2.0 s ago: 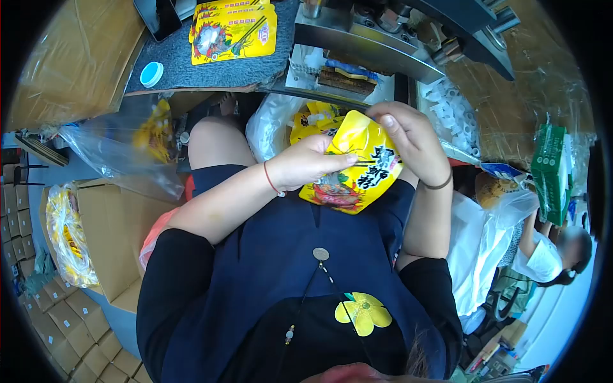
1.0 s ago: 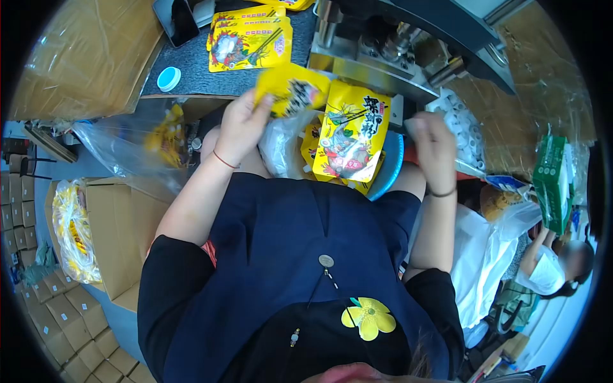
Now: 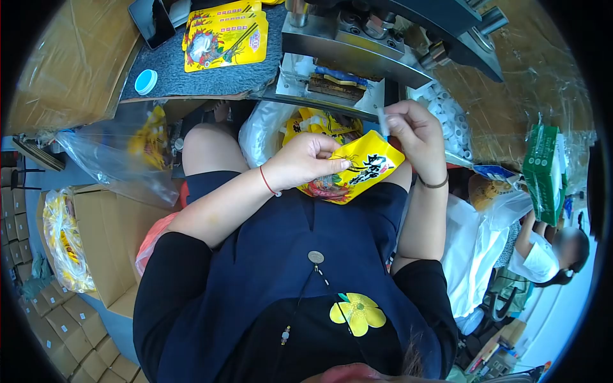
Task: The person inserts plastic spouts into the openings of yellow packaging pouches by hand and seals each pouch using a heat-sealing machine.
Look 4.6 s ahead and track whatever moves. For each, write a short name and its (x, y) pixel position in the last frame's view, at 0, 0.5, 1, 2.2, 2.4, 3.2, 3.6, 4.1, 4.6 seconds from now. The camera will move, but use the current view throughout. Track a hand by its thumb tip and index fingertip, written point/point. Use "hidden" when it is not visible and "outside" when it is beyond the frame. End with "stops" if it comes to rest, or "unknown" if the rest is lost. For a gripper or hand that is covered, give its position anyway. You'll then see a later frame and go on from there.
yellow printed pouch: (354, 169) (342, 156) (331, 123) hidden hidden hidden hidden hidden hidden
yellow printed pouch: (225, 44) (225, 44) (225, 44) (348, 169) (332, 129) (327, 126) hidden hidden hidden
yellow printed pouch: hidden hidden hidden (224, 45) (224, 45) (275, 98) (342, 165) (331, 127) (329, 126)
yellow printed pouch: hidden hidden hidden hidden hidden (232, 55) (232, 55) (232, 55) (245, 75)
white plastic spout: (383, 122) (366, 112) hidden hidden hidden hidden hidden hidden hidden
white plastic spout: hidden hidden hidden (376, 120) (345, 76) hidden hidden hidden hidden
left hand: (346, 165)/(350, 162) (337, 159)/(345, 153) (299, 79)/(299, 67) (341, 177)/(351, 168) (329, 135)/(339, 121) (263, 111)/(266, 108) (339, 168)/(347, 163) (323, 119)/(328, 105) (234, 98)/(233, 81)
right hand: (386, 118)/(385, 115) (421, 110)/(423, 101) (417, 113)/(419, 102) (390, 115)/(385, 105) (423, 116)/(423, 104) (373, 124)/(370, 114) (379, 116)/(376, 115) (416, 113)/(416, 103) (424, 115)/(432, 105)

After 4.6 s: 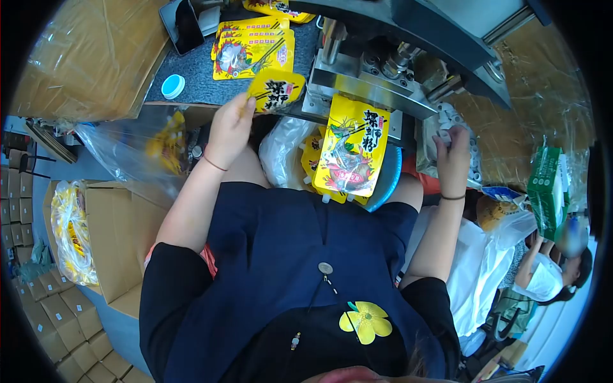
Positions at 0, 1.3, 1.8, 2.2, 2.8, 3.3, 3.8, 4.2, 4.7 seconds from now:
yellow printed pouch: (275, 91) (368, 189) (354, 145) (352, 146) hidden hidden hidden hidden hidden
yellow printed pouch: (252, 55) (252, 55) (252, 55) (264, 71) (365, 166) (353, 143) (353, 146) (353, 146) hidden
yellow printed pouch: hidden hidden hidden (270, 49) (270, 49) (270, 49) (276, 80) (337, 136) (385, 182)
white plastic spout: hidden hidden hidden (444, 133) (375, 131) (372, 122) (368, 114) (365, 107) hidden
white plastic spout: hidden hidden hidden hidden hidden hidden (454, 135) (427, 130) (396, 148)
left hand: (264, 112)/(263, 96) (371, 186)/(374, 188) (354, 143)/(364, 134) (272, 99)/(270, 72) (350, 174)/(353, 174) (351, 144)/(360, 136) (278, 112)/(278, 83) (315, 151)/(313, 146) (363, 185)/(370, 185)
right hand: (438, 138)/(446, 129) (398, 143)/(399, 142) (430, 139)/(434, 129) (443, 136)/(450, 129) (393, 134)/(390, 131) (435, 139)/(438, 126) (450, 134)/(464, 126) (432, 135)/(434, 131) (401, 146)/(401, 143)

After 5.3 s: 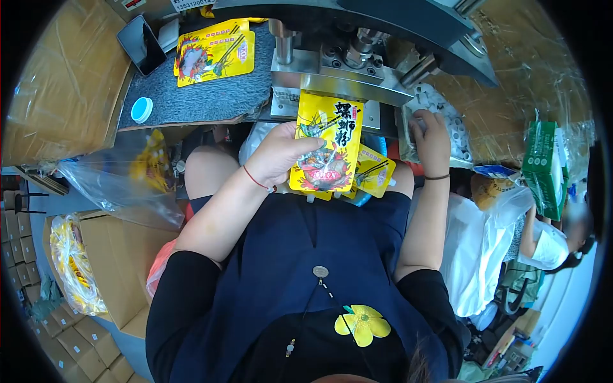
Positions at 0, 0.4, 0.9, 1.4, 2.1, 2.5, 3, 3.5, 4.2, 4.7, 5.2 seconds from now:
yellow printed pouch: (327, 143) (327, 146) (342, 204) (318, 205) (286, 193) (291, 189) (290, 188) (330, 170) (369, 175) stops
yellow printed pouch: hidden hidden hidden hidden hidden hidden hidden hidden hidden (358, 181) (238, 70)
white plastic spout: (369, 152) (366, 159) (363, 167) hidden hidden hidden hidden hidden hidden hidden hidden
left hand: (322, 143)/(330, 132) (322, 144)/(330, 133) (330, 218)/(340, 204) (137, 209)/(124, 214) (123, 190)/(130, 182) (146, 166)/(140, 163) (157, 179)/(155, 179) (149, 177)/(144, 175) (215, 208)/(213, 195) (311, 203)/(320, 178) (245, 106)/(238, 86)
right hand: (413, 123)/(417, 116) (419, 121)/(426, 109) (367, 208)/(367, 184) (330, 211)/(327, 200) (286, 206)/(287, 199) (288, 200)/(289, 195) (286, 199)/(288, 195) (342, 183)/(335, 177) (473, 152)/(471, 147) (447, 150)/(445, 148) (427, 201)/(428, 203)

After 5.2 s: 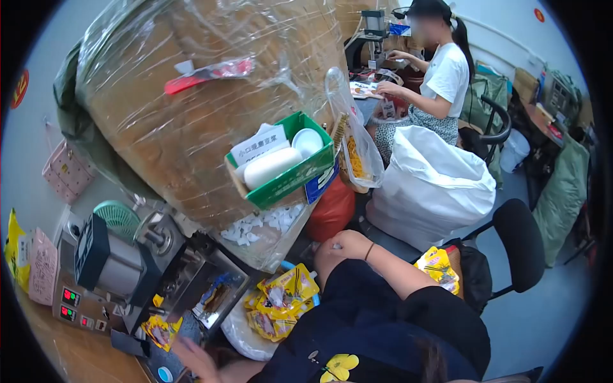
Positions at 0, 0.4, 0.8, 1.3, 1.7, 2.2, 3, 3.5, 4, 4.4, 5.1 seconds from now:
yellow printed pouch: (165, 332) (189, 339) (197, 352) (200, 359) (211, 350) (191, 347) (191, 347) hidden hidden hidden hidden
yellow printed pouch: (161, 327) (161, 327) (161, 327) (161, 327) (161, 327) (161, 327) (189, 349) (243, 332) (231, 315) (234, 316) hidden
yellow printed pouch: hidden hidden hidden hidden hidden hidden (169, 345) (169, 345) (169, 345) (169, 345) (239, 338)
white plastic spout: (336, 246) (285, 302) (250, 321) (222, 305) (227, 297) (227, 300) (226, 305) hidden hidden hidden hidden
white plastic spout: hidden hidden hidden hidden hidden hidden hidden hidden hidden (245, 246) (224, 313)
left hand: (190, 338)/(179, 333) (203, 356)/(191, 343) (218, 348)/(220, 344) (242, 339)/(247, 335) (253, 339)/(252, 326) (198, 323)/(194, 322) (201, 349)/(187, 342) (238, 331)/(246, 324) (227, 319)/(227, 309) (186, 333)/(169, 331) (240, 333)/(249, 325)
right hand: (327, 255)/(333, 251) (289, 310)/(285, 302) (243, 326)/(241, 322) (214, 318)/(214, 314) (234, 258)/(228, 254) (246, 249)/(240, 243) (238, 256)/(235, 251) (218, 312)/(219, 307) (248, 251)/(240, 245) (246, 247)/(241, 241) (221, 309)/(220, 308)

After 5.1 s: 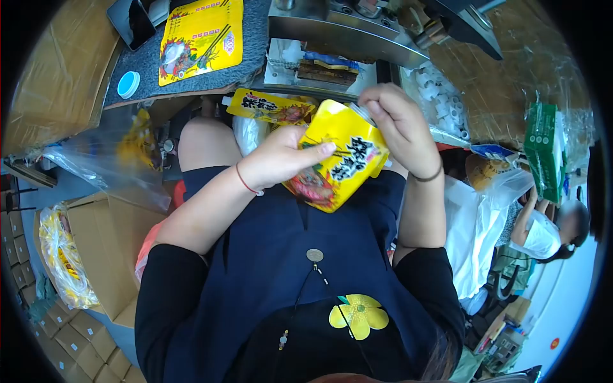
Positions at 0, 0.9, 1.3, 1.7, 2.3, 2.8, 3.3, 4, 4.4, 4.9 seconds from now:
yellow printed pouch: (338, 156) (349, 160) (323, 111) (324, 111) hidden hidden hidden hidden hidden hidden
yellow printed pouch: (200, 52) (200, 52) (200, 52) (221, 75) (337, 152) (323, 112) (323, 112) hidden hidden hidden
yellow printed pouch: hidden hidden hidden (203, 58) (203, 58) (203, 58) (240, 73) (334, 145) (324, 114) (324, 114)
yellow printed pouch: hidden hidden hidden hidden hidden hidden (198, 50) (198, 50) (198, 50) (280, 101)
white plastic spout: (360, 111) (374, 110) hidden hidden hidden hidden hidden hidden hidden hidden
white plastic spout: hidden hidden hidden hidden hidden hidden (402, 95) (351, 88) hidden hidden
left hand: (334, 148)/(339, 146) (350, 160)/(358, 152) (322, 105)/(332, 97) (225, 98)/(228, 73) (328, 140)/(339, 140) (321, 106)/(327, 99) (220, 92)/(224, 81) (332, 153)/(342, 139) (274, 71)/(260, 52) (265, 112)/(266, 109)
right hand: (368, 105)/(364, 101) (377, 104)/(373, 100) (415, 97)/(417, 88) (439, 99)/(440, 88) (365, 101)/(362, 96) (415, 95)/(416, 84) (405, 96)/(406, 87) (430, 97)/(435, 83) (424, 102)/(431, 98) (347, 119)/(353, 107)

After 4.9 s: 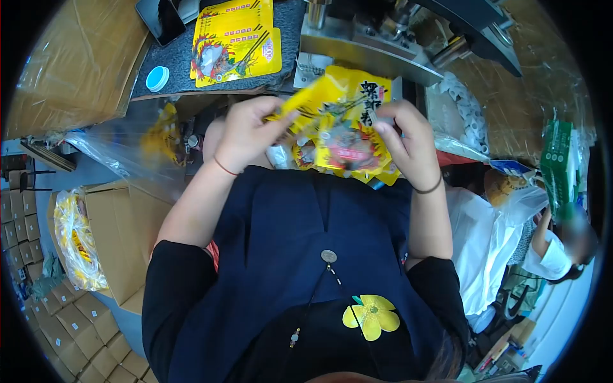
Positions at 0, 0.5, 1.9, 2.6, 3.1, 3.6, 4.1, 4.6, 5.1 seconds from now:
yellow printed pouch: (308, 105) (368, 162) (350, 119) hidden hidden hidden hidden hidden hidden
yellow printed pouch: (239, 56) (239, 56) (292, 93) (341, 151) (366, 158) (357, 154) (348, 121) hidden hidden
yellow printed pouch: hidden hidden (233, 49) (233, 49) (233, 49) (233, 49) (235, 51) (346, 131) (356, 139)
white plastic spout: hidden hidden (451, 100) (461, 118) (404, 124) (376, 102) hidden hidden hidden
white plastic spout: hidden hidden hidden hidden hidden hidden (455, 104) (375, 102) (371, 85)
left hand: (294, 116)/(295, 113) (360, 161)/(368, 162) (263, 100)/(265, 95) (327, 158)/(329, 154) (356, 161)/(353, 159) (353, 164)/(364, 149) (254, 64)/(244, 41) (334, 140)/(329, 139) (355, 143)/(365, 132)
right hand: (373, 127)/(379, 116) (402, 111)/(400, 116) (455, 112)/(456, 97) (459, 122)/(464, 115) (402, 132)/(408, 122) (439, 108)/(439, 98) (455, 112)/(458, 107) (382, 106)/(382, 99) (454, 114)/(463, 109)

